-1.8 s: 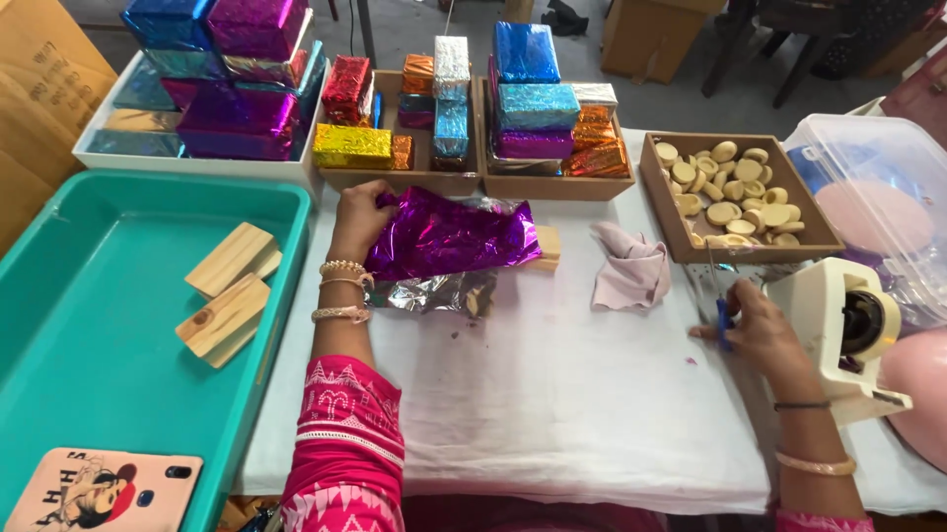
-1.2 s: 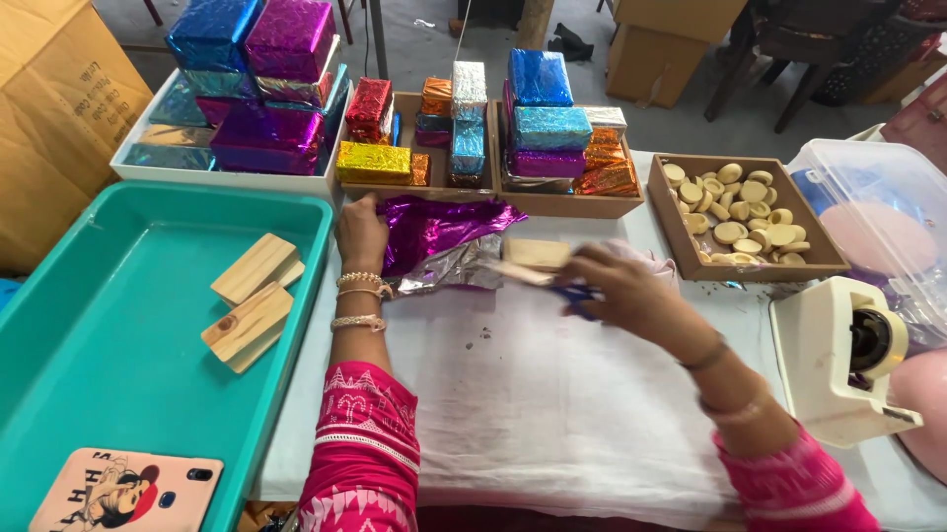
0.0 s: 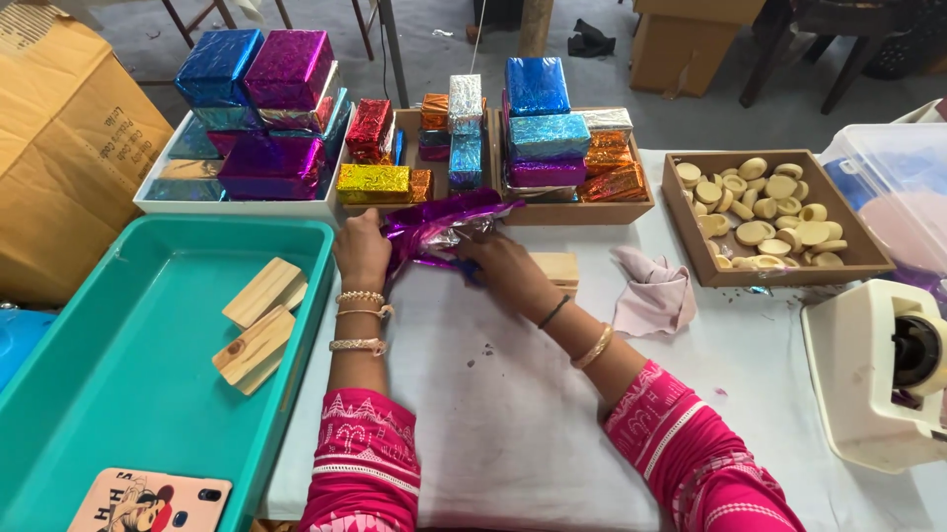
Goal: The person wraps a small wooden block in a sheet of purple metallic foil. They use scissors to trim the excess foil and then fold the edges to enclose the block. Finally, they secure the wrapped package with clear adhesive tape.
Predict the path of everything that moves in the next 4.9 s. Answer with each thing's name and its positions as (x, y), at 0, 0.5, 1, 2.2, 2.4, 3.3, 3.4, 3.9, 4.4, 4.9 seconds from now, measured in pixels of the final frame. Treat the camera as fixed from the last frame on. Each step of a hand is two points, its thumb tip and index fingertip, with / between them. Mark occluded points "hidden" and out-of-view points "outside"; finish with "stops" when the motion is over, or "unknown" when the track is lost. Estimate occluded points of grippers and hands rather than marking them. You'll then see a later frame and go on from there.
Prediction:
purple metallic foil sheet: (444, 229) (439, 234) (433, 232) (518, 214) (541, 210) (553, 196) (537, 198) (532, 205) (529, 208) (544, 190)
blue-handled scissors: (462, 267) (461, 281) (457, 291) (467, 283) (467, 283) (452, 271) (459, 264) (464, 267) (442, 234) (437, 242)
left hand: (373, 232)/(377, 226) (377, 188)/(372, 187) (390, 181)/(380, 169) (486, 273)/(469, 227) (477, 266)/(462, 233) (450, 304)/(454, 255) (452, 291)/(445, 258) (452, 287)/(447, 264) (428, 247)/(424, 231) (417, 250)/(418, 239)
right hand: (469, 273)/(464, 266) (463, 275)/(468, 275) (470, 287)/(449, 280) (533, 186)/(535, 177) (561, 167)/(556, 150) (552, 181)/(553, 177) (556, 182)/(554, 176) (551, 185)/(545, 175) (533, 190)/(538, 173) (552, 184)/(543, 191)

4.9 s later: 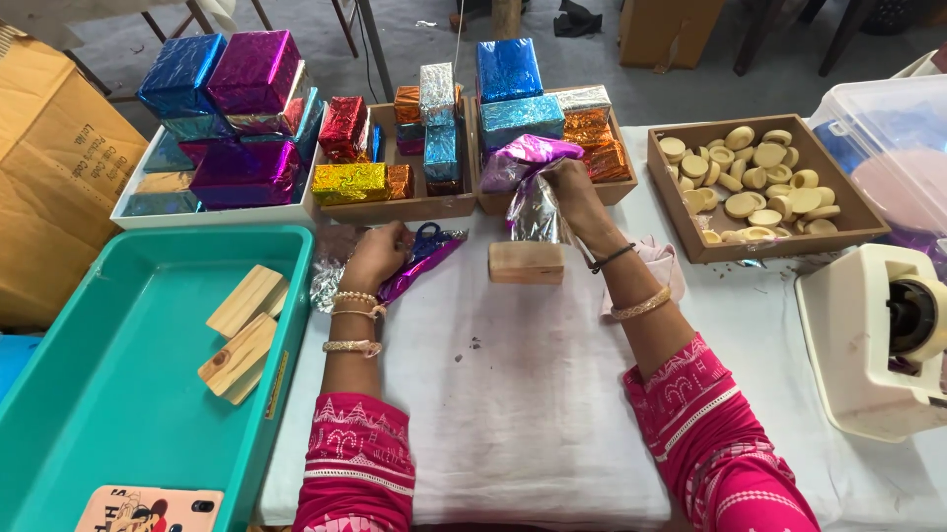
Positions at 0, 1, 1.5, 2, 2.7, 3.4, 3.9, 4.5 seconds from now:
purple metallic foil sheet: (530, 180) (575, 280) (600, 314) (568, 296) (542, 284) (523, 287) (521, 279) (519, 301)
small wooden block: (525, 263) (525, 263) (525, 263) (525, 263) (553, 249) (581, 235) (588, 231) (591, 241)
left hand: (405, 250)/(406, 239) (551, 281)/(546, 222) (577, 337)/(597, 251) (518, 258)/(526, 240) (517, 248)/(504, 221) (531, 305)/(516, 256) (538, 307)/(523, 262) (560, 332)/(547, 286)
right hand: (538, 173)/(529, 181) (566, 235)/(568, 232) (571, 265)/(574, 265) (575, 276)/(570, 259) (563, 255)/(548, 236) (560, 270)/(556, 244) (569, 280)/(566, 244) (581, 278)/(588, 245)

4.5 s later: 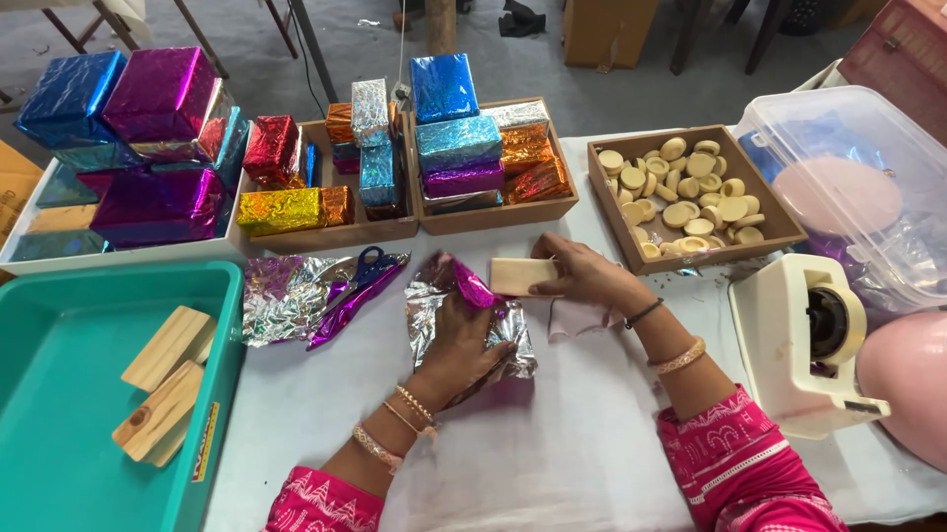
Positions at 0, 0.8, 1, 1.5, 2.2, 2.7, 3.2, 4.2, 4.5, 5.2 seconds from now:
purple metallic foil sheet: (471, 318) (452, 307) (454, 315) (463, 301) (465, 309) (465, 303) (470, 317) (474, 317) (471, 328) (463, 333)
small wooden block: (522, 276) (481, 263) (469, 283) (455, 315) (460, 312) (463, 316) (467, 313) (470, 312) (470, 312) hidden
left hand: (513, 347)/(498, 301) (521, 355)/(526, 340) (529, 374)/(529, 364) (550, 396)/(550, 378) (551, 404)/(560, 378) (551, 408)/(562, 383) (537, 417)/(550, 400) (434, 279)/(433, 272) (439, 287)/(443, 282) (424, 332)/(428, 325)
right hand: (530, 291)/(536, 257) (489, 292)/(497, 256) (486, 307)/(490, 267) (486, 335)/(467, 298) (485, 339)/(466, 295) (486, 344)/(469, 290) (484, 339)/(473, 284) (495, 279)/(508, 229) (496, 287)/(493, 263) (504, 333)/(493, 323)

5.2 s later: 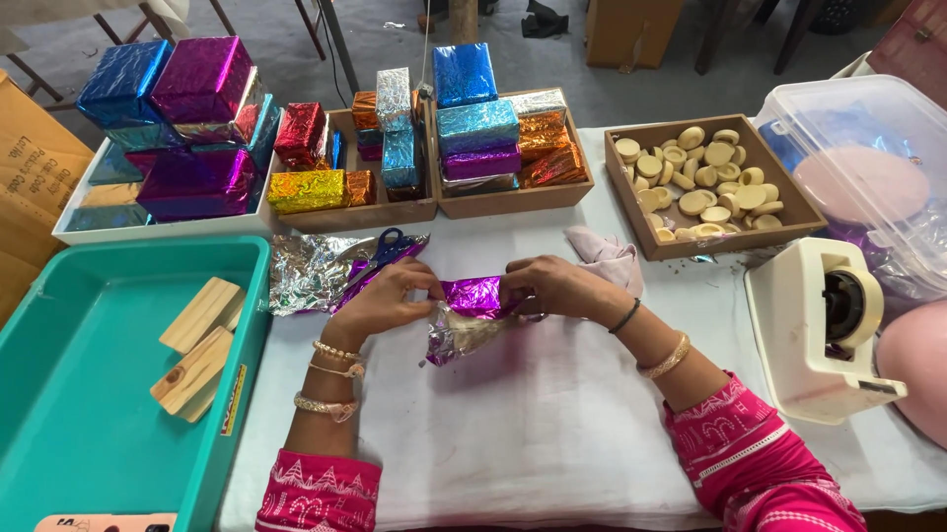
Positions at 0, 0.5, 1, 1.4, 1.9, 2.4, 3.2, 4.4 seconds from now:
purple metallic foil sheet: (473, 310) (488, 321) (490, 328) stops
left hand: (436, 309)/(440, 303) (470, 320)/(473, 294) (465, 322)/(464, 290) (463, 322)/(463, 287) (438, 297)/(450, 272) (414, 286)/(409, 289) (457, 324)/(448, 281) (441, 290)/(449, 278)
right hand: (513, 310)/(503, 301) (514, 314)/(504, 299) (512, 325)/(498, 315) (497, 310)/(490, 281) (496, 322)/(483, 287) (499, 324)/(483, 288) (507, 320)/(494, 285) (503, 315)/(489, 288)

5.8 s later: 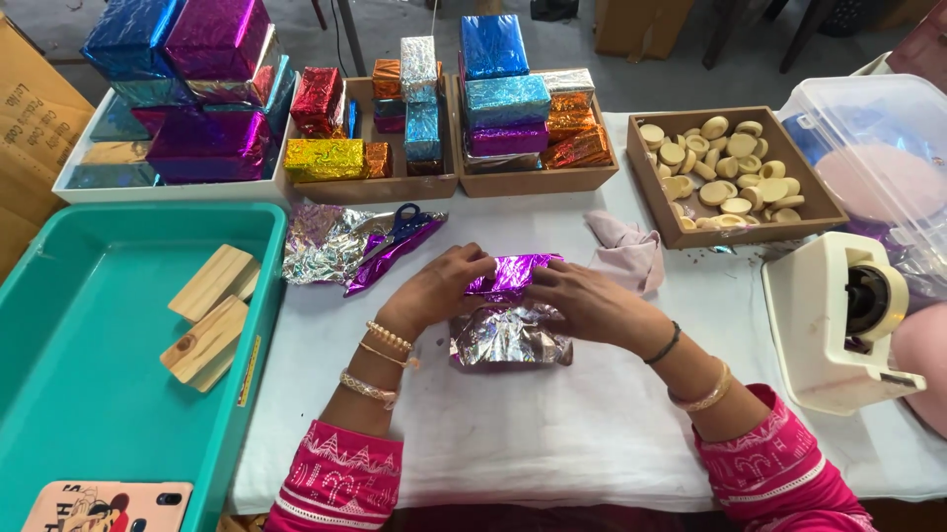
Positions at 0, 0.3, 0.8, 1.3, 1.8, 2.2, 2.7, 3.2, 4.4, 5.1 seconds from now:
purple metallic foil sheet: (509, 307) (511, 308) (514, 306) (515, 308) (511, 302) (513, 309) (499, 292) (504, 281) stops
left hand: (483, 306)/(498, 268) (482, 309)/(497, 270) (482, 305)/(497, 271) (483, 305)/(494, 277) (482, 308)/(495, 276) (483, 307)/(494, 278) (478, 305)/(496, 274) (481, 318)/(483, 289) (470, 268)/(480, 259) (470, 269)/(474, 259)
right hand: (541, 337)/(512, 301) (550, 308)/(527, 287) (552, 334)/(537, 312) (576, 326)/(540, 306) (555, 310)/(543, 288) (586, 318)/(543, 300) (533, 304)/(527, 282) (537, 270)/(549, 262) (545, 257)/(535, 256) (549, 259)/(533, 254)

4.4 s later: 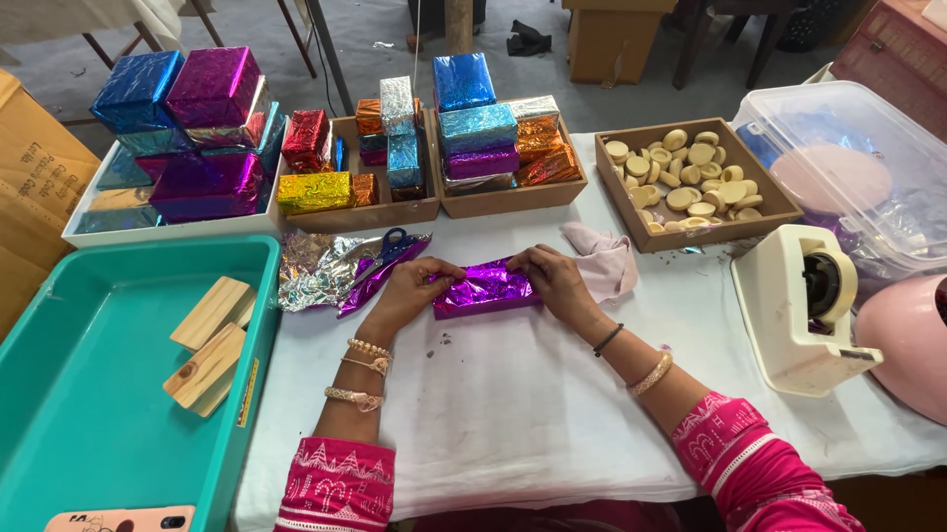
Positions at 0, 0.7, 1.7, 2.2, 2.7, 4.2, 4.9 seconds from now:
left hand: (454, 282)/(462, 272) (453, 283)/(457, 273) (452, 287)/(448, 281) (449, 286)/(438, 293) stops
right hand: (524, 266)/(514, 266) (528, 268)/(512, 264) (518, 281)/(522, 274) (516, 274)/(531, 278) (517, 272)/(546, 283) (523, 291)/(506, 275) (504, 305)/(478, 281)

